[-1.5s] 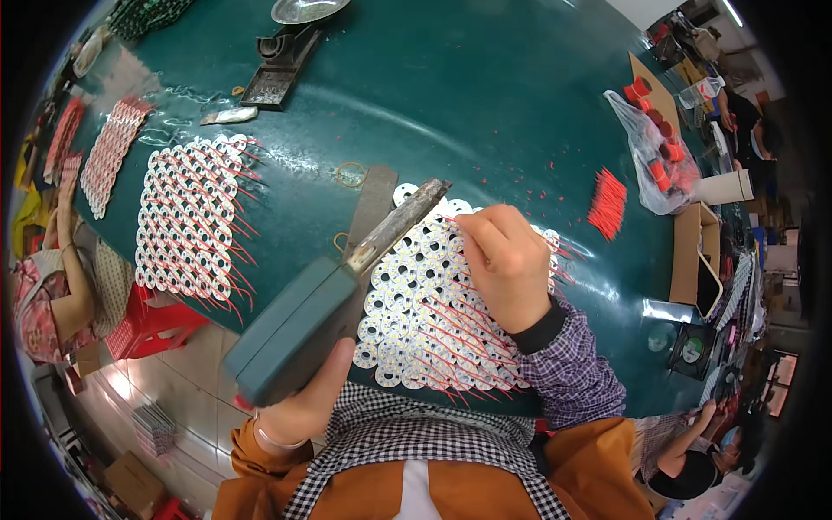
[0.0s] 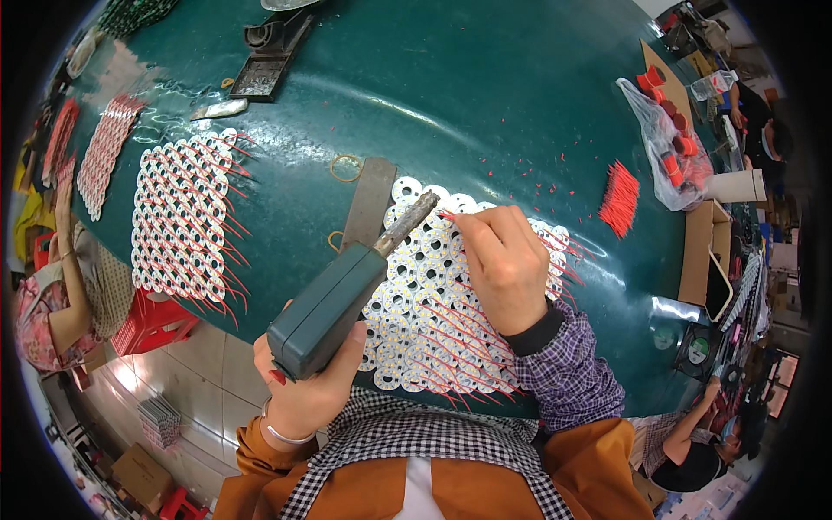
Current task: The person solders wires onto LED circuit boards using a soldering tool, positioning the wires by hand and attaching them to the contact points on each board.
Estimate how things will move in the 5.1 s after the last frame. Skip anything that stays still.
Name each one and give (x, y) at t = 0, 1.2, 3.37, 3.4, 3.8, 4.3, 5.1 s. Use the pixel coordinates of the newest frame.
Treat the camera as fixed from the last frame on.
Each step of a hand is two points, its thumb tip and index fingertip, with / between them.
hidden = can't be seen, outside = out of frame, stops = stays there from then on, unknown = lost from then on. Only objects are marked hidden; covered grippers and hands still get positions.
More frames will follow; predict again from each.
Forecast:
dark green soldering gun: (345, 292) (349, 298) (353, 320) (353, 319) (347, 321) (351, 318) (323, 322)
small bunch of red wires: (449, 216) (442, 222) (452, 246) (452, 246) (450, 243) (448, 246) (445, 251)
left hand: (360, 332)/(348, 318) (358, 332)/(344, 311) (362, 350)/(350, 336) (361, 350)/(350, 336) (359, 355)/(344, 336) (364, 350)/(351, 331) (348, 361)/(331, 336)
right hand: (470, 238)/(467, 220) (463, 244)/(459, 228) (479, 265)/(469, 252) stops

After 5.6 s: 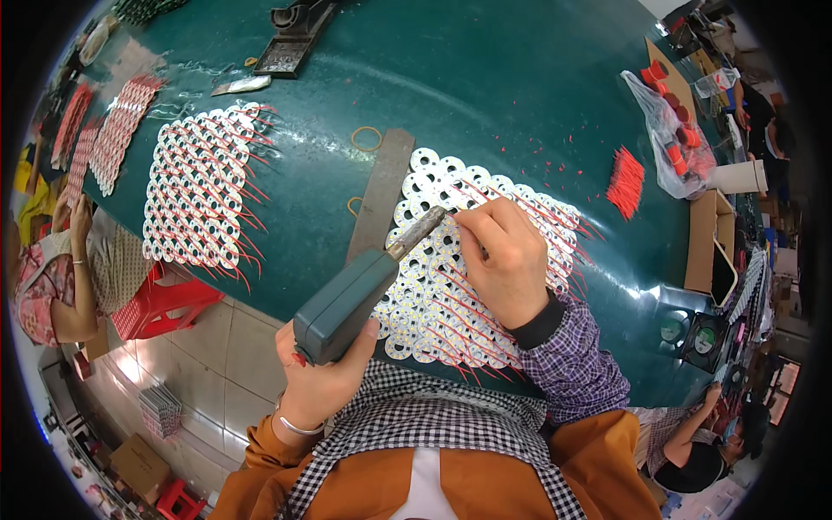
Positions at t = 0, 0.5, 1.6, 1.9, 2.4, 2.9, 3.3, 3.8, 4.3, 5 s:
dark green soldering gun: (359, 291) (343, 295) (302, 291) (300, 287) (301, 293) (322, 298) (358, 318) (369, 320) (344, 329) (354, 329)
small bunch of red wires: hidden hidden (620, 197) (621, 197) (622, 209) (534, 223) (456, 241) (455, 241) (455, 241) (447, 247)
left hand: (374, 324)/(361, 309) (363, 331)/(347, 312) (331, 325)/(306, 296) (329, 323)/(304, 293) (328, 328)/(304, 299) (348, 339)/(325, 300) (372, 345)/(358, 325) (376, 343)/(366, 331) (360, 355)/(348, 335) (363, 352)/(353, 337)
right hand: (467, 227)/(467, 222) (465, 226)/(466, 224) (618, 203)/(622, 202) (620, 202)/(624, 198) (628, 216)/(625, 214) (551, 243)/(546, 230) (480, 260)/(473, 245) (479, 262)/(471, 245) (477, 257)/(470, 247) (468, 265)/(465, 253)

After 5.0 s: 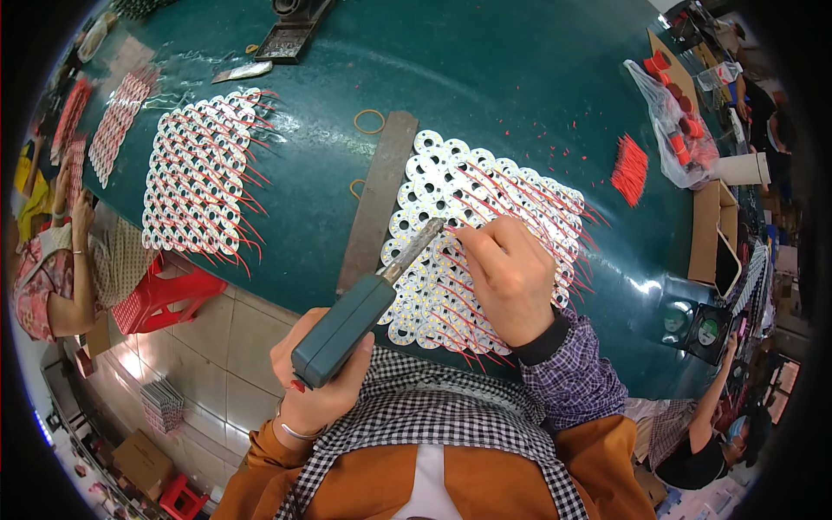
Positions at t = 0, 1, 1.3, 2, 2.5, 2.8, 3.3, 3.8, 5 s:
dark green soldering gun: (356, 315) (310, 289) (293, 242) (350, 228) (341, 231) (352, 229) (321, 240) (276, 240) (281, 247)
small bunch of red wires: (451, 230) (478, 237) (456, 154) (451, 165) (450, 164) (451, 165) (449, 163) hidden hidden
left hand: (365, 338)/(355, 322) (335, 328)/(316, 290) (320, 286)/(291, 239) (362, 262)/(346, 246) (354, 263)/(340, 247) (362, 260)/(348, 242) (344, 275)/(321, 253) (308, 276)/(282, 243) (310, 283)/(284, 249)
right hand: (472, 249)/(469, 236) (495, 250)/(493, 240) (469, 164)/(471, 162) (465, 177)/(466, 173) (465, 177)/(466, 172) (469, 174)/(466, 169) (463, 176)/(464, 172) (617, 189)/(619, 180) (636, 189)/(638, 184)

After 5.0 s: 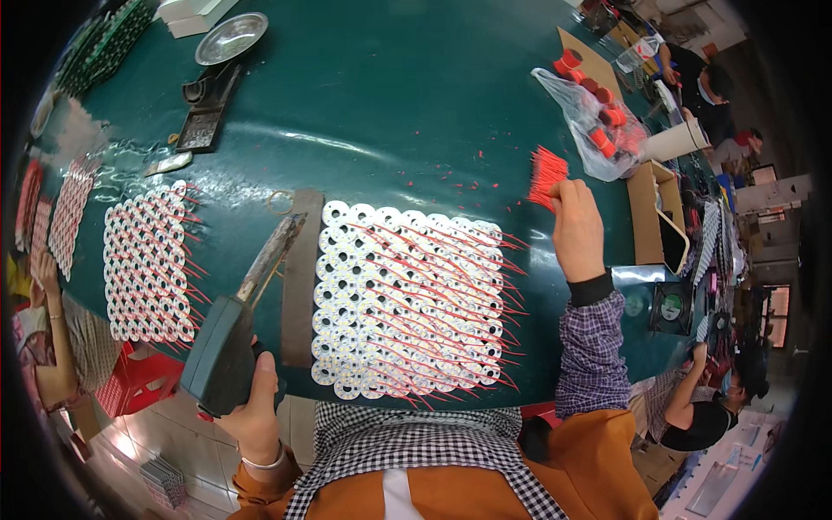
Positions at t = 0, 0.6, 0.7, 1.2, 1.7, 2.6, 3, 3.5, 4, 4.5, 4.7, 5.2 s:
dark green soldering gun: (227, 331) (232, 334) (236, 331) (265, 324) (273, 321) (255, 337) (275, 322) (279, 320) (257, 345) (282, 344) stops
small bunch of red wires: (551, 195) (426, 204) (366, 229) (348, 238) (346, 239) (350, 237) (347, 239) (345, 239) (354, 246) (358, 256) stops
left hand: (259, 359)/(230, 333) (263, 362)/(236, 334) (264, 362)/(236, 331) (288, 350)/(271, 338) (291, 345)/(272, 334) (282, 361)/(263, 348) (294, 348)/(274, 338) (295, 347)/(279, 336) (285, 368)/(264, 352) (298, 367)/(281, 352) (301, 365)/(285, 348) (298, 368)/(285, 356)
right hand: (556, 199)/(557, 194) (457, 211)/(443, 203) (398, 236)/(380, 228) (374, 249)/(356, 236) (371, 249)/(355, 236) (372, 250)/(360, 236) (369, 252)/(354, 238) (366, 251)/(353, 236) (380, 260)/(365, 245) (384, 270)/(370, 255) stops

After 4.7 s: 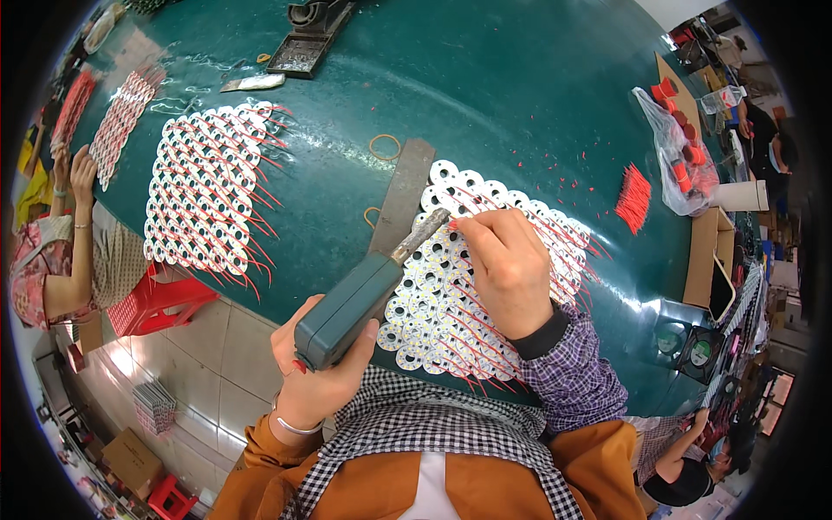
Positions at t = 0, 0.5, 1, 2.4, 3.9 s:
dark green soldering gun: (360, 296) (352, 299) (336, 299) (351, 306) (343, 290)
left hand: (371, 324)/(358, 303) (365, 327)/(355, 311) (357, 330)/(339, 307) (359, 333)/(348, 320) (367, 326)/(349, 303)

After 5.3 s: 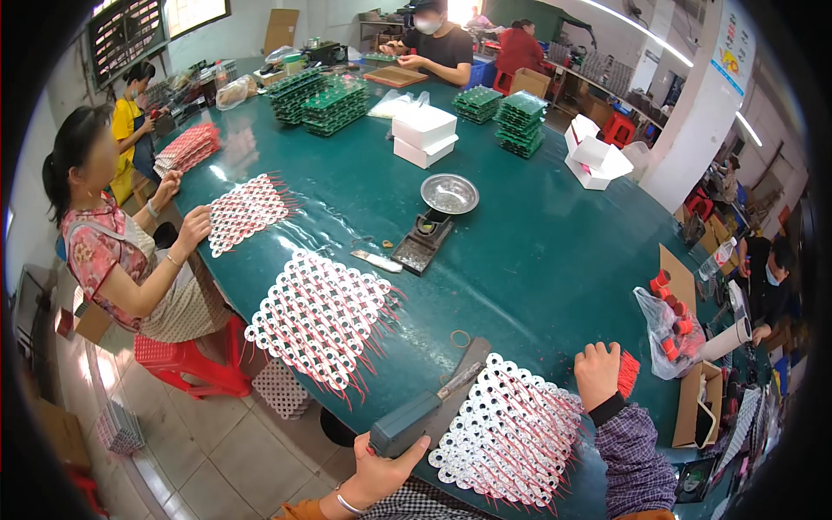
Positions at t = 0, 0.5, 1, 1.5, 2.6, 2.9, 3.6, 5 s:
dark green soldering gun: (416, 415) (397, 404) (392, 407) (388, 406) (415, 443) stops
left hand: (429, 448)/(418, 427) (411, 435)/(410, 417) (401, 441)/(405, 423) (390, 444)/(390, 410) (418, 463)/(415, 449) stops
right hand: (581, 363)/(583, 364) (578, 363)/(579, 364) (581, 367)/(582, 364) (504, 403)/(505, 398) (497, 418)/(495, 409) stops

